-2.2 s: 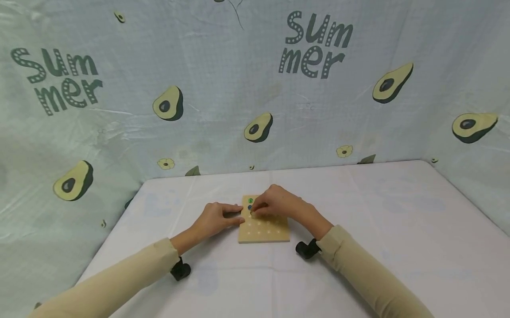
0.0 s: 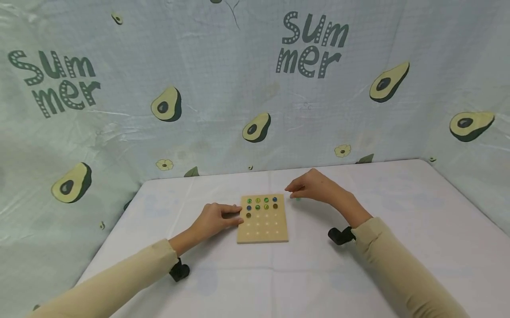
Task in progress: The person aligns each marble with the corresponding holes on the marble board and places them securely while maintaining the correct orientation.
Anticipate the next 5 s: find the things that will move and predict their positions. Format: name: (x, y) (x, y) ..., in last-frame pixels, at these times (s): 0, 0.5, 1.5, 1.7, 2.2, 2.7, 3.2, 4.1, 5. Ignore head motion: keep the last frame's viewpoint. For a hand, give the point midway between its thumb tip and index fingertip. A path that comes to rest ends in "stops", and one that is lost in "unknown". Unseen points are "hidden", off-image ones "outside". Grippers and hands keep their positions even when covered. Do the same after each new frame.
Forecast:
clear green glass marble: (299, 199) (298, 200) (300, 199) (300, 200) (296, 200) (293, 201) (287, 205) (271, 211) (259, 211)
right hand: (286, 195) (294, 201) (298, 200) (298, 201) (293, 201) (290, 203) (285, 206) (268, 213) (257, 213)

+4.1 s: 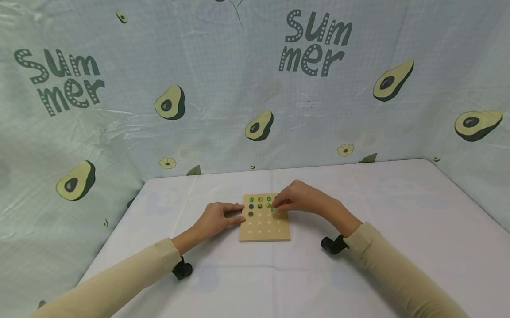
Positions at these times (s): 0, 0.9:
clear green glass marble: (273, 209) (261, 210)
right hand: (271, 211) (259, 212)

